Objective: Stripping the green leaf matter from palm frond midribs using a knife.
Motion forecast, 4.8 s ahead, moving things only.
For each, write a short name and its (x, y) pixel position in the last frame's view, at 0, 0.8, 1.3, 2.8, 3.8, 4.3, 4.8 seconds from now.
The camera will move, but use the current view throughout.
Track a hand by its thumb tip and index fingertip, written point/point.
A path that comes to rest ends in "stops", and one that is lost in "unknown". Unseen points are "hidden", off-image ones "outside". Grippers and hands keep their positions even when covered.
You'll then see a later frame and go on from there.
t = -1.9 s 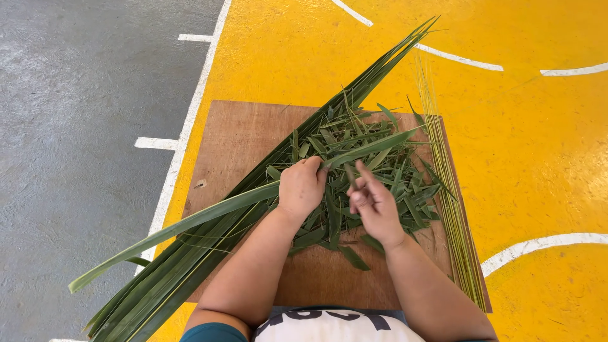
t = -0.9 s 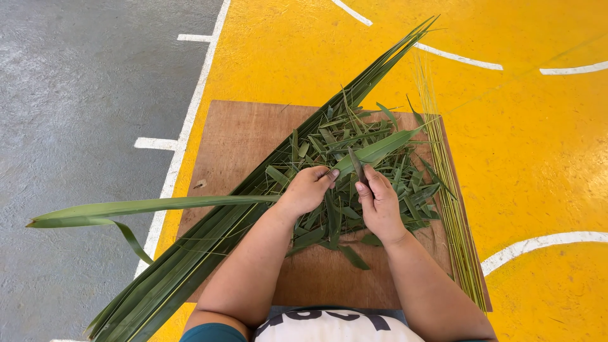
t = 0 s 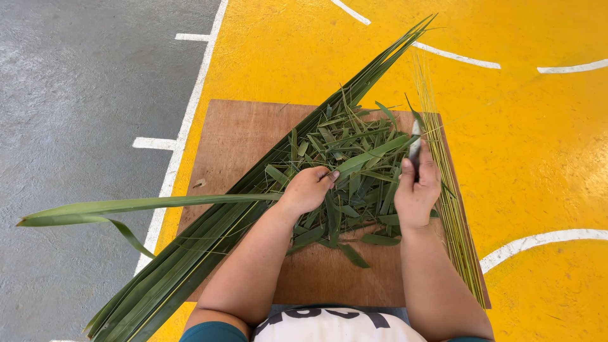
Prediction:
yellow-handled knife: (414, 155) (345, 183) (350, 177) (422, 149) (397, 171) (375, 179) (430, 166)
single green palm leaflet: (245, 198) (250, 196) (257, 196) (250, 194) (266, 181) (261, 187) (309, 161)
left hand: (337, 174)/(330, 187) (327, 175)/(334, 162) (337, 177)/(342, 168) (321, 168)/(323, 155) (324, 175)/(320, 171) (331, 172)/(319, 178) (309, 166)/(301, 165)
right hand: (406, 162)/(420, 142) (344, 195)/(346, 170) (348, 189)/(347, 177) (414, 160)/(430, 161) (401, 164)/(393, 147) (378, 173)/(373, 163) (443, 154)/(435, 151)

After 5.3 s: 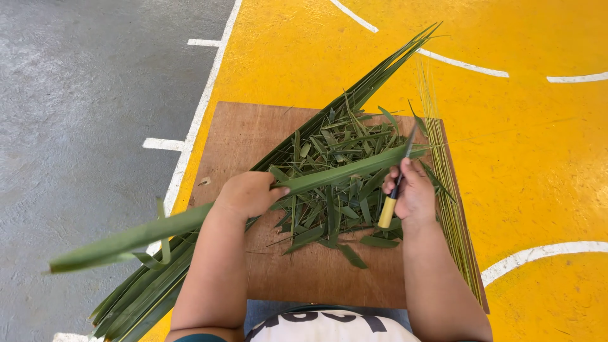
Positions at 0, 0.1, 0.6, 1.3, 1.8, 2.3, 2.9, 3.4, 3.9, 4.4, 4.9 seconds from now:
yellow-handled knife: (400, 177) (388, 180) (371, 187) (351, 179) (355, 177) (373, 167) (359, 178) (349, 180) (357, 170) (379, 161) (401, 153)
single green palm leaflet: (275, 192) (280, 195) (258, 217) (246, 226) (245, 231) (245, 228) stops
left hand: (287, 190)/(269, 194) (281, 200)/(268, 201) (353, 178)/(343, 182) (345, 173)/(350, 172) (346, 171)/(350, 179) (351, 174)/(349, 183) (347, 174)/(346, 180) (342, 170)/(345, 173) (344, 168)/(347, 177) (353, 175)/(354, 185) (349, 173)/(343, 180)
right hand: (407, 160)/(403, 165) (393, 162)/(390, 168) (369, 173)/(365, 178) (350, 190)/(359, 164) (354, 189)/(358, 169) (369, 177)/(376, 159) (361, 188)/(363, 168) (349, 191)/(351, 169) (357, 183)/(361, 161) (376, 173)/(384, 152) (397, 165)/(408, 146)

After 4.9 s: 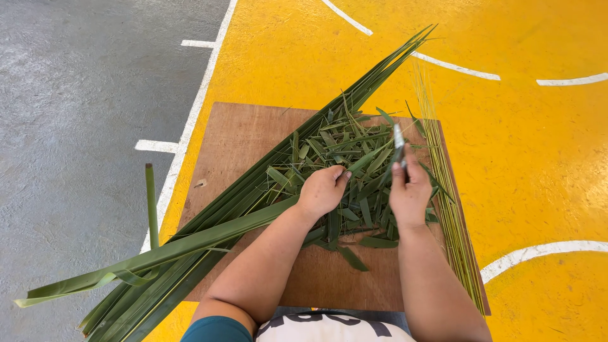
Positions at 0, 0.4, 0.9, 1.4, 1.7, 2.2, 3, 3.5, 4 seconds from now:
yellow-handled knife: (400, 154) (354, 178) (348, 182) (359, 175) (377, 163) (347, 182) (354, 178) (375, 166) (372, 193)
single green palm leaflet: (241, 225) (241, 234) (241, 235) (241, 234) (241, 234) (244, 235) (248, 238) stops
right hand: (396, 165)/(407, 146) (357, 188)/(363, 166) (349, 192)/(352, 186) (358, 183)/(364, 175) (373, 172)/(381, 168) (351, 192)/(350, 188) (354, 188)/(358, 182) (373, 174)/(380, 171) (366, 181)/(368, 165)

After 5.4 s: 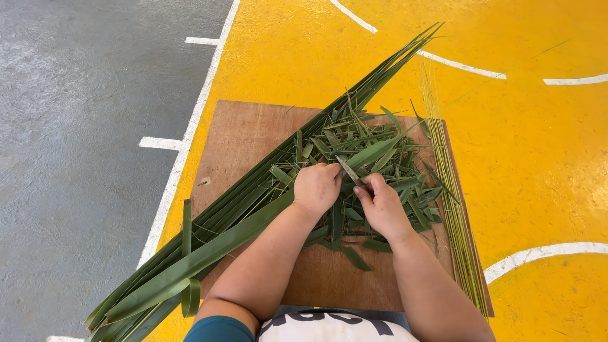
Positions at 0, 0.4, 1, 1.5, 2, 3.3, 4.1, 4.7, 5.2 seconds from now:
yellow-handled knife: (354, 178) (356, 176) (373, 175) (392, 163) (402, 152) (374, 169) (418, 152) (380, 163) (356, 179)
right hand: (356, 189)/(363, 185) (356, 187)/(363, 184) (368, 179)/(377, 176) (388, 170)/(398, 168) (398, 165)/(406, 165) (368, 175)/(378, 172) (410, 161)/(419, 161) (386, 172)/(391, 170) (357, 190)/(360, 190)

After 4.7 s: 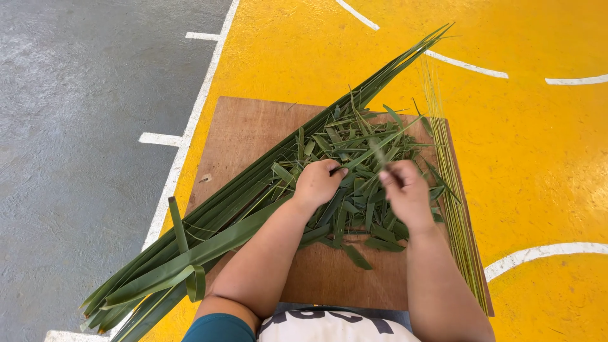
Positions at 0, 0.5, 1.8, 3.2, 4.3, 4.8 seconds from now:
yellow-handled knife: (382, 161) (358, 176) (358, 172) (386, 181) (368, 190) (363, 164)
single green palm leaflet: (262, 217) (268, 209) (268, 210) (270, 220) (303, 191) (308, 186)
left hand: (345, 170)/(342, 172) (341, 171)/(341, 166) (347, 178)/(343, 178) (361, 182)/(356, 174) (348, 167)/(333, 173) (346, 163)/(339, 174)
right hand: (388, 170)/(393, 168) (358, 187)/(362, 187) (359, 184)/(366, 181) (372, 174)/(381, 161) (364, 180)/(366, 161) (364, 180)/(370, 152)

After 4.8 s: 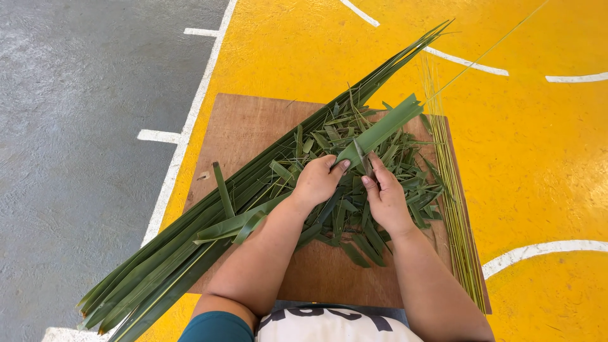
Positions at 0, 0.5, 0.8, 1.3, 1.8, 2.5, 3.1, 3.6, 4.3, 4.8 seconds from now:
yellow-handled knife: (364, 163) (399, 154) (427, 149) (396, 154) (354, 177) (366, 167) (404, 153) (431, 147) (358, 176) (357, 174)
single green palm leaflet: (309, 185) (322, 184) (322, 183) (309, 183) (298, 190) stops
left hand: (348, 162)/(340, 173) (355, 172)/(345, 184) (356, 175)/(345, 185) (337, 167)/(331, 172) (336, 171)/(338, 167) (342, 170)/(342, 168) (341, 171)/(342, 169) (338, 168)/(337, 169) (337, 166)/(338, 161) (337, 175)/(344, 160)
right hand: (365, 179)/(371, 151) (395, 165)/(408, 145) (418, 160)/(433, 140) (396, 165)/(410, 142) (356, 188)/(358, 179) (366, 178)/(372, 170) (399, 164)/(407, 161) (423, 159)/(431, 157) (361, 188)/(359, 184) (358, 186)/(360, 182)

